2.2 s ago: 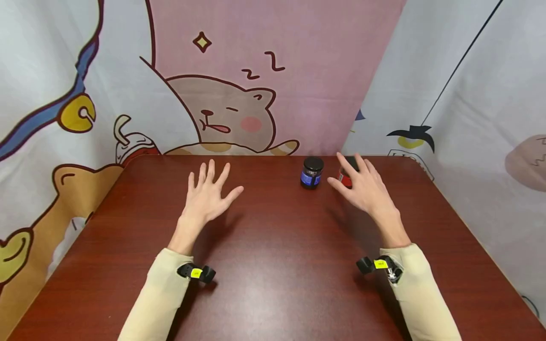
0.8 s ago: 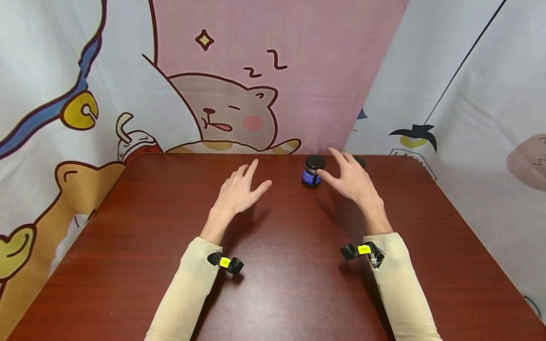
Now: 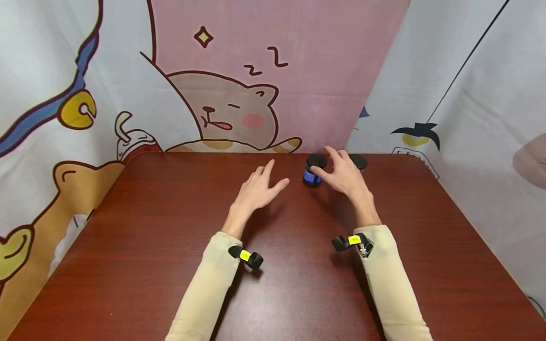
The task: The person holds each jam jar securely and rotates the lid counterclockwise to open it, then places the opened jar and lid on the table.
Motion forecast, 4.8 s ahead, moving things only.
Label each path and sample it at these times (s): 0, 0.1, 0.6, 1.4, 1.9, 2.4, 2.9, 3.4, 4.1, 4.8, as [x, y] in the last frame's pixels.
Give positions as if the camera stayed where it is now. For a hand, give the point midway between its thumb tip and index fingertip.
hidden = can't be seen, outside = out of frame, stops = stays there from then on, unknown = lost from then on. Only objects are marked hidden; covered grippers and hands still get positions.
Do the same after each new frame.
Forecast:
blue-label jam jar: [313, 174] [313, 174] [313, 174] [313, 176] [313, 178] [312, 179] [312, 176] [311, 172] [309, 172] [300, 175]
left hand: [286, 169] [288, 170] [299, 171] [315, 177] [319, 177] [321, 178] [324, 171] [324, 171] [323, 172] [315, 175]
right hand: [325, 158] [325, 157] [323, 158] [322, 165] [321, 167] [320, 168] [321, 163] [319, 158] [318, 157] [310, 160]

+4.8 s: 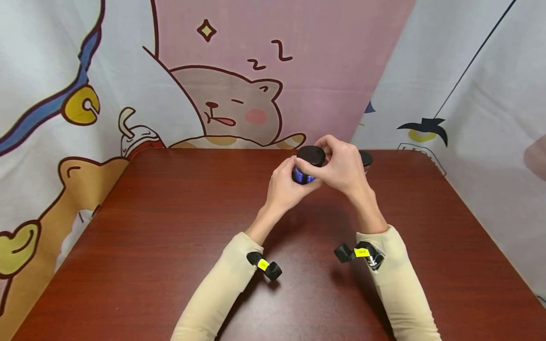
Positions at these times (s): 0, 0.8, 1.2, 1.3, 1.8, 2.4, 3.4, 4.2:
blue-label jam jar: [305, 171] [293, 178] [287, 186] [285, 187] [283, 187] [284, 187] [284, 193] [286, 198]
black lid of blue-label jar: [311, 155] [300, 163] [293, 170] [291, 172] [289, 172] [290, 172] [289, 176] [289, 181]
left hand: [320, 171] [308, 179] [301, 186] [300, 187] [298, 187] [298, 187] [302, 198] [301, 205]
right hand: [314, 156] [301, 165] [295, 173] [294, 174] [292, 175] [292, 174] [285, 178] [288, 181]

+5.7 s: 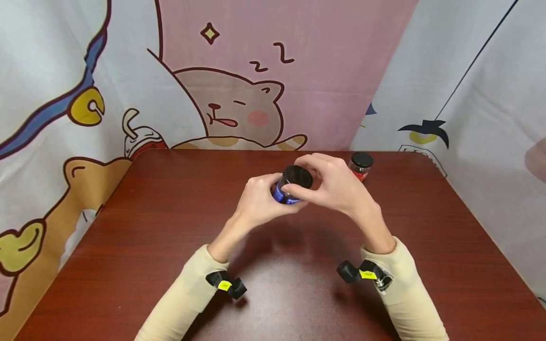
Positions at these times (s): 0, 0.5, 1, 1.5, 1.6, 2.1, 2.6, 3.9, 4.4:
blue-label jam jar: [288, 192] [289, 197] [289, 207] [288, 207] [288, 206] [282, 195] [275, 188] [247, 166] [233, 162]
black lid of blue-label jar: [298, 177] [297, 182] [296, 188] [297, 184] [300, 179] [302, 165] [303, 156] [285, 154] [275, 156]
left hand: [303, 196] [307, 203] [304, 213] [302, 215] [301, 213] [297, 202] [291, 194] [261, 172] [247, 166]
right hand: [296, 182] [296, 187] [294, 193] [295, 185] [298, 178] [303, 164] [307, 157] [291, 154] [281, 157]

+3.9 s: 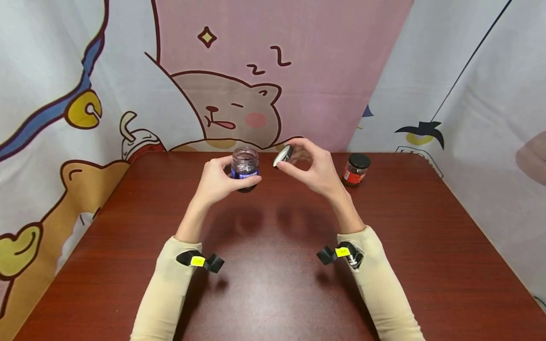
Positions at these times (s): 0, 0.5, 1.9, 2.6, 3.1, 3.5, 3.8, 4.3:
blue-label jam jar: [245, 168] [231, 164] [216, 174] stops
black lid of blue-label jar: [282, 156] [272, 158] [253, 180] [249, 185] stops
left hand: [258, 174] [244, 168] [228, 175] [228, 179] [228, 180] [227, 180] [224, 178] [220, 169]
right hand: [289, 156] [278, 159] [258, 181] [255, 188] [255, 188] [257, 187] [257, 187] [259, 182]

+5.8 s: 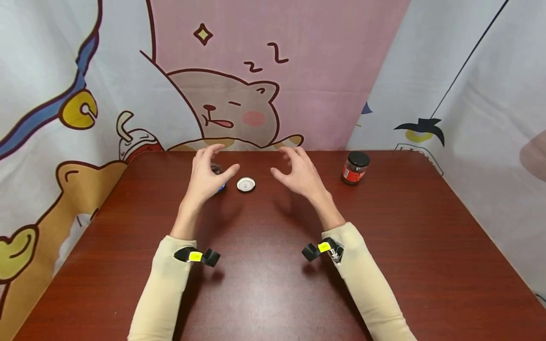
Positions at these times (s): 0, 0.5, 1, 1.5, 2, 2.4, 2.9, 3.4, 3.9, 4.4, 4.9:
red-label jam jar: [355, 171] [355, 171] [355, 171] [355, 171] [355, 171] [355, 171] [355, 171] [352, 173] [350, 175] [347, 178] [344, 175]
left hand: [237, 157] [254, 160] [271, 163] [285, 166] [297, 168] [309, 170] [318, 172] [331, 177] [343, 179] [350, 180] [350, 174]
right hand: [281, 160] [293, 157] [310, 150] [328, 147] [342, 144] [357, 147] [360, 154] [359, 159] [356, 162] [354, 163] [351, 162]

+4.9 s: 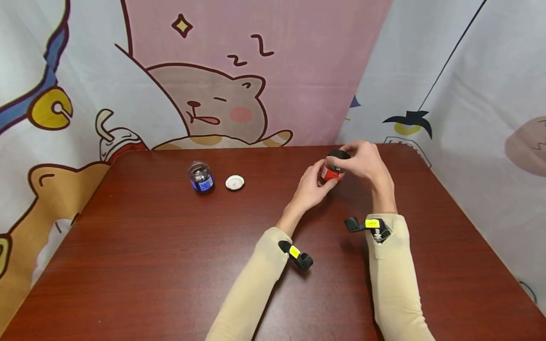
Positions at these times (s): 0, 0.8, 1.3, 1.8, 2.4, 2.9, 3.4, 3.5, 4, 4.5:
red-label jam jar: [333, 171] [328, 165] [323, 164] [313, 167] [294, 173] [282, 177] [280, 176] [279, 176] [276, 180] [274, 188]
black lid of red-label jar: [339, 156] [335, 148] [332, 148] [320, 151] [303, 155] [290, 160] [286, 159] [285, 160] [282, 162] [278, 167]
left hand: [339, 170] [342, 163] [339, 163] [329, 166] [313, 169] [300, 173] [298, 175] [297, 176] [294, 185] [293, 189]
right hand: [340, 157] [336, 149] [333, 148] [321, 150] [303, 156] [291, 162] [287, 159] [285, 159] [281, 161] [277, 167]

